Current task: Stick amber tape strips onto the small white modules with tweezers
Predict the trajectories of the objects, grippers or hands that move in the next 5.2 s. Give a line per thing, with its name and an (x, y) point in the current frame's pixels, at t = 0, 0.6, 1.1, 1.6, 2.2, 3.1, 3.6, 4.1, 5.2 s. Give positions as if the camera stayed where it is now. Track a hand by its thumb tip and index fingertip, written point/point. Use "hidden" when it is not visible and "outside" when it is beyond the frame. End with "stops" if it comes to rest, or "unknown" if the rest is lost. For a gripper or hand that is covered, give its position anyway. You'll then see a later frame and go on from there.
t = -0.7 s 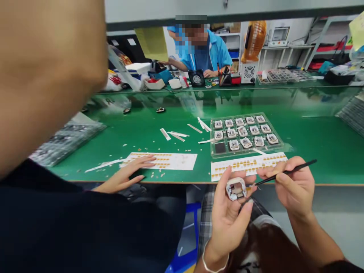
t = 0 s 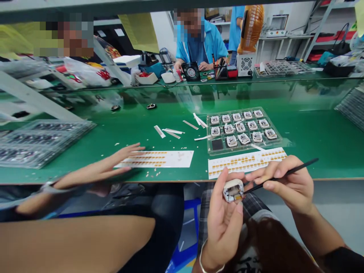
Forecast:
black tweezers: (281, 175) (280, 183) (282, 188) (282, 188) (280, 184) (270, 182) (278, 190) (282, 196) (282, 212)
small amber tape strip: (238, 197) (235, 198) (235, 199) (235, 198) (234, 197) (232, 201) stops
left hand: (239, 202)/(224, 173) (235, 204)/(225, 176) (233, 206)/(223, 179) (232, 206)/(223, 178) (232, 203)/(223, 176) (231, 207)/(222, 179) (231, 208)/(221, 179) (229, 209)/(219, 180) (229, 205)/(221, 181)
right hand: (266, 188)/(279, 179) (263, 194)/(278, 186) (262, 201)/(277, 195) (262, 199)/(274, 195) (260, 197)/(271, 191) (260, 192)/(271, 183) (258, 202)/(267, 197) (261, 205)/(268, 201) (257, 217)/(256, 224)

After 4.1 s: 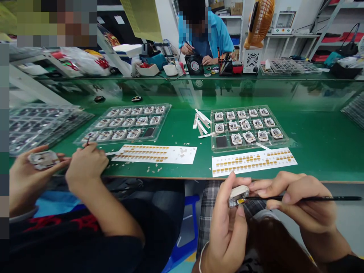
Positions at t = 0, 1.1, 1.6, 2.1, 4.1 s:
black tweezers: (299, 199) (299, 216) (299, 221) (299, 218) (292, 182)
right hand: (272, 207)/(285, 204) (268, 219)/(272, 228) (276, 226)/(286, 231) (274, 220)/(282, 229) (265, 201)/(281, 197)

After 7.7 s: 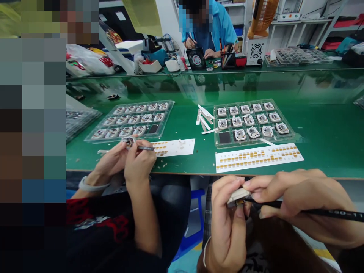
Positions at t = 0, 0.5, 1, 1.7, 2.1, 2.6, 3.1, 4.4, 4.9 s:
small white module: hidden hidden hidden (239, 189) (235, 184) (241, 173) (226, 139) (182, 134) (182, 134)
black tweezers: (307, 210) (304, 221) (306, 219) (254, 211) (264, 215) (248, 183) hidden hidden hidden
clear tray of white modules: (251, 124) (251, 124) (251, 124) (251, 124) (251, 124) (251, 124) (251, 124) (210, 122) (211, 123)
small amber tape strip: (240, 202) hidden hidden hidden (237, 188) hidden hidden hidden hidden
right hand: (274, 217)/(262, 225) (262, 220)/(248, 216) (303, 231)/(307, 235) (258, 198)/(241, 193) (255, 202)/(244, 188) (253, 180)/(240, 174) (225, 148)/(225, 134) (245, 121)/(249, 128) (295, 142)/(285, 139)

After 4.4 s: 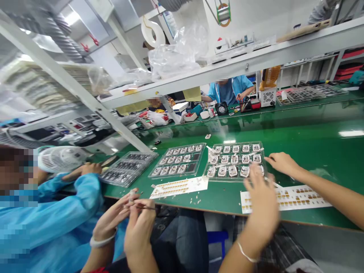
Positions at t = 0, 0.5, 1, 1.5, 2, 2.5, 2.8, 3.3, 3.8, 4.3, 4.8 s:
black tweezers: hidden hidden (347, 162) outside stops
white sheet of amber tape strips: (286, 199) (286, 199) (286, 199) (288, 196) (286, 196) (286, 196) (286, 196) (283, 198) (272, 200) (277, 209) (231, 149)
left hand: (151, 209)/(166, 206) outside/(332, 271) (212, 214)/(217, 195) (253, 271)/(250, 248) (258, 253)/(259, 248) (261, 237)/(262, 240) (258, 226)/(262, 224) (258, 181)/(261, 182) (250, 191)/(252, 187) (248, 210)/(257, 205) (201, 164)/(206, 152)
right hand: (265, 157)/(270, 164) (320, 181)/(310, 177) (348, 158)/(343, 158) (324, 224)/(314, 210) (270, 243)/(267, 240) (281, 244)/(277, 246) (318, 218)/(309, 217) (284, 173)/(283, 176) (301, 204)/(290, 197) (314, 222)/(299, 212) (253, 148)/(242, 145)

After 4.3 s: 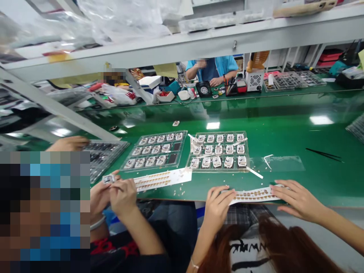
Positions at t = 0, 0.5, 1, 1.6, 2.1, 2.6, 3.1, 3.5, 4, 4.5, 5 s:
white sheet of amber tape strips: (254, 195) (215, 142) (213, 152) stops
left hand: (230, 199)/(238, 195) (182, 158)/(187, 146) (223, 193)/(223, 193) (221, 195)/(222, 197) (222, 194)/(222, 195) (220, 194)/(221, 196) (235, 188)/(237, 186) (227, 188)/(224, 181) (225, 187)/(226, 189) stops
right hand: (281, 203)/(271, 196) (238, 144)/(227, 139) (278, 181)/(274, 179) (245, 190)/(245, 191) (245, 191)/(246, 195) (246, 189)/(247, 194) (246, 188)/(245, 191) stops

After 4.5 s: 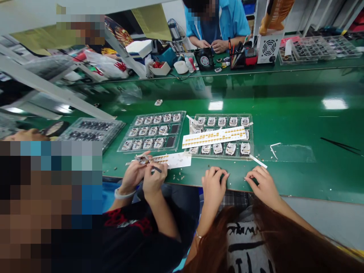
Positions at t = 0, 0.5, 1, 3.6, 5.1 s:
left hand: (226, 174)/(227, 175) (226, 174)/(227, 174) (226, 174)/(227, 176) (235, 169)/(238, 169) (260, 170)/(261, 162)
right hand: (246, 177)/(247, 180) (247, 177)/(247, 180) (246, 178)/(247, 181) (263, 163)/(259, 165) (280, 148)/(278, 142)

